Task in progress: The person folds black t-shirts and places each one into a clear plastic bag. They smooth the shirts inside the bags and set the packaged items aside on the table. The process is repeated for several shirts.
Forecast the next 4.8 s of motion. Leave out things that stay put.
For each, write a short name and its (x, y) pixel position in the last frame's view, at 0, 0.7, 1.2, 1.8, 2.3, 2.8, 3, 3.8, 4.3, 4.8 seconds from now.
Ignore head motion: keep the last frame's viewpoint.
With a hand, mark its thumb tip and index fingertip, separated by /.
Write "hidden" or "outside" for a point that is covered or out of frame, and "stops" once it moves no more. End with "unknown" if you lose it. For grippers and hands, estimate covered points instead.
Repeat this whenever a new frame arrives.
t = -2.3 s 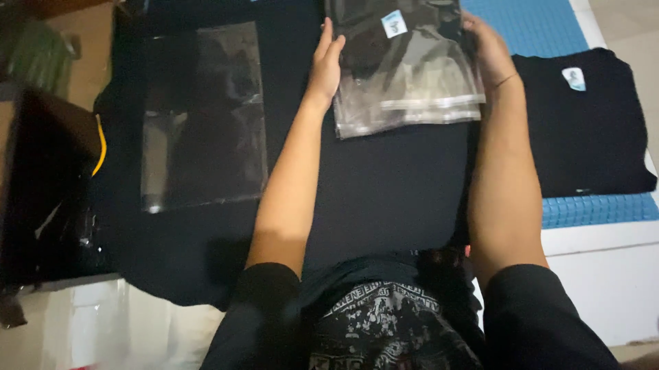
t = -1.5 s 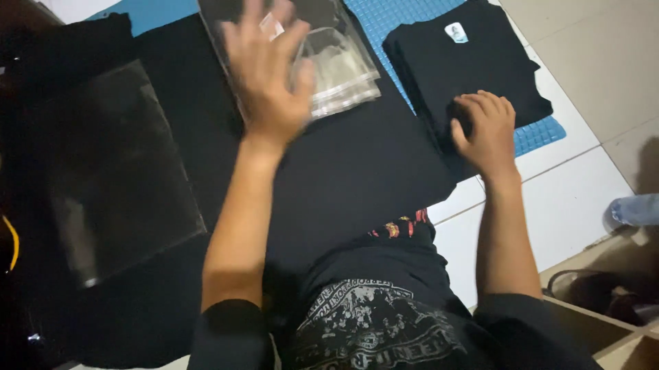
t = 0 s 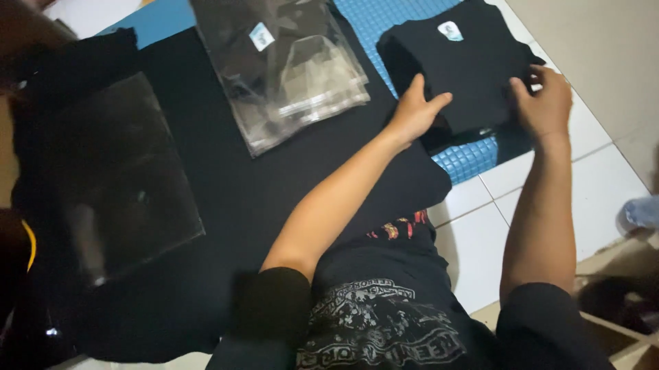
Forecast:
folded black t-shirt with small sticker: (463, 77) (437, 119) (373, 171) (315, 183) (292, 187) (286, 188) (261, 198) (196, 180) (198, 180) (167, 181)
left hand: (448, 93)/(439, 82) (410, 124)/(408, 103) (324, 160)/(328, 138) (222, 175)/(214, 150) (231, 214)/(198, 199) (232, 214)/(216, 205) (191, 213)/(173, 200) (128, 203)/(118, 211) (194, 241)/(180, 251) (193, 219)/(189, 215)
right hand: (513, 80)/(528, 69) (485, 131)/(487, 120) (394, 202)/(389, 190) (303, 252)/(308, 254) (359, 161)/(369, 141) (332, 175)/(344, 162) (315, 200)/(317, 187) (281, 186)/(277, 161) (247, 172)/(251, 166) (210, 221)/(180, 203)

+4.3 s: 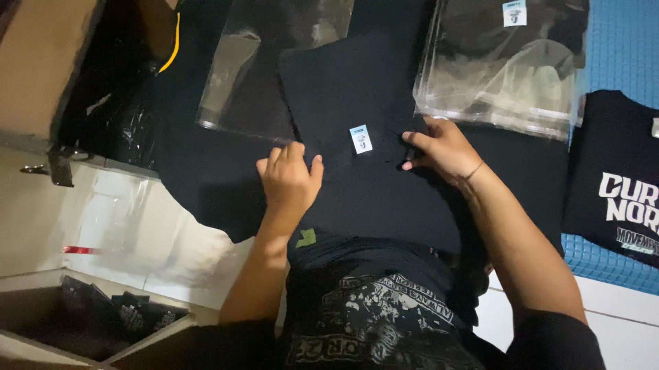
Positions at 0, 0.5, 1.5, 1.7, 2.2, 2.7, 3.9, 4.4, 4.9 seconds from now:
folded black t-shirt with small sticker: (348, 108) (334, 91) (344, 91) (348, 92) (403, 124) (390, 180) (374, 171) (381, 136) (385, 134)
clear plastic bag: (270, 57) (270, 57) (270, 57) (272, 63) (287, 45) (315, 66) (314, 61) (316, 54) (316, 63)
left hand: (316, 157)/(304, 158) (336, 141)/(331, 134) (241, 151)/(251, 117) (244, 136)/(250, 123) (261, 101)/(252, 90) (305, 119)/(299, 102) (326, 97)/(307, 106) (312, 114)/(319, 101) (341, 117)/(350, 101)
right hand: (401, 133)/(403, 129) (355, 154)/(347, 121) (373, 138)/(368, 112) (381, 137)/(376, 113) (450, 184)/(454, 168) (470, 234)/(465, 212) (432, 192)/(432, 176) (441, 176)/(433, 162) (435, 178)/(429, 162)

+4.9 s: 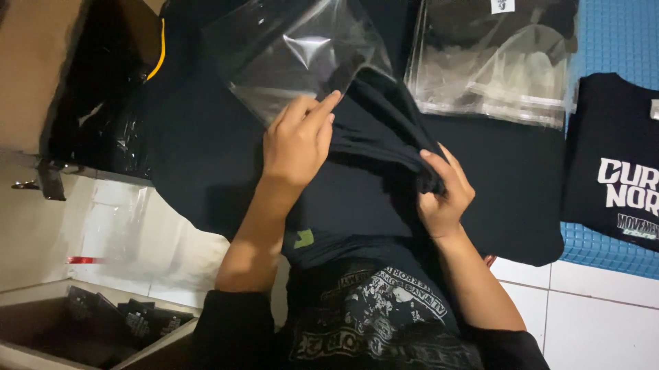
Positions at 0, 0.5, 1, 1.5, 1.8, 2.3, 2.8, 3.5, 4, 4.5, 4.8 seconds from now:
folded black t-shirt with small sticker: (376, 128) (378, 125) (369, 125) (364, 132) (369, 128) (375, 123) (374, 120) (341, 144) (340, 126) (340, 105) (339, 102)
clear plastic bag: (304, 60) (317, 72) (301, 87) (301, 84) (319, 86) (346, 91) (372, 104) (326, 117) (345, 137) (352, 105) (351, 104)
left hand: (328, 114)/(337, 97) (357, 146)/(352, 113) (275, 141)/(282, 152) (309, 141)/(298, 115) (347, 163)/(333, 109) (367, 175)/(385, 132) (391, 214)/(414, 172) (286, 118)/(312, 120) (315, 123)/(338, 115) (255, 110)/(232, 90) (316, 129)/(287, 93)
right hand: (428, 171)/(421, 154) (424, 182)/(419, 168) (421, 181)/(423, 166) (411, 182)/(409, 169) (411, 181)/(407, 168) (422, 184)/(423, 168) (413, 206)/(423, 174) (411, 207)/(417, 179) (394, 176)/(384, 142) (385, 160)/(371, 120) (380, 147)/(364, 109)

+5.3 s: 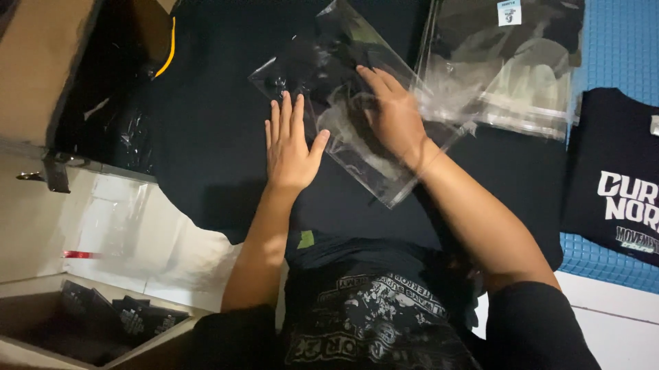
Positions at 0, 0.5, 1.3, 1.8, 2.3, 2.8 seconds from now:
folded black t-shirt with small sticker: (335, 87) (336, 91) (344, 96) (348, 99) (346, 106) (350, 111)
clear plastic bag: (358, 103) (359, 106) (365, 101) (374, 102) (373, 109) (377, 119)
left hand: (325, 131)/(300, 96) (325, 131)/(299, 97) (313, 125)/(290, 94) (272, 76)/(274, 59) (277, 80)/(276, 55) (289, 86)/(293, 64)
right hand: (373, 109)/(362, 67) (370, 124)/(366, 80) (383, 110)/(369, 92) (334, 117)/(337, 100) (317, 119)/(305, 94) (311, 107)/(315, 65)

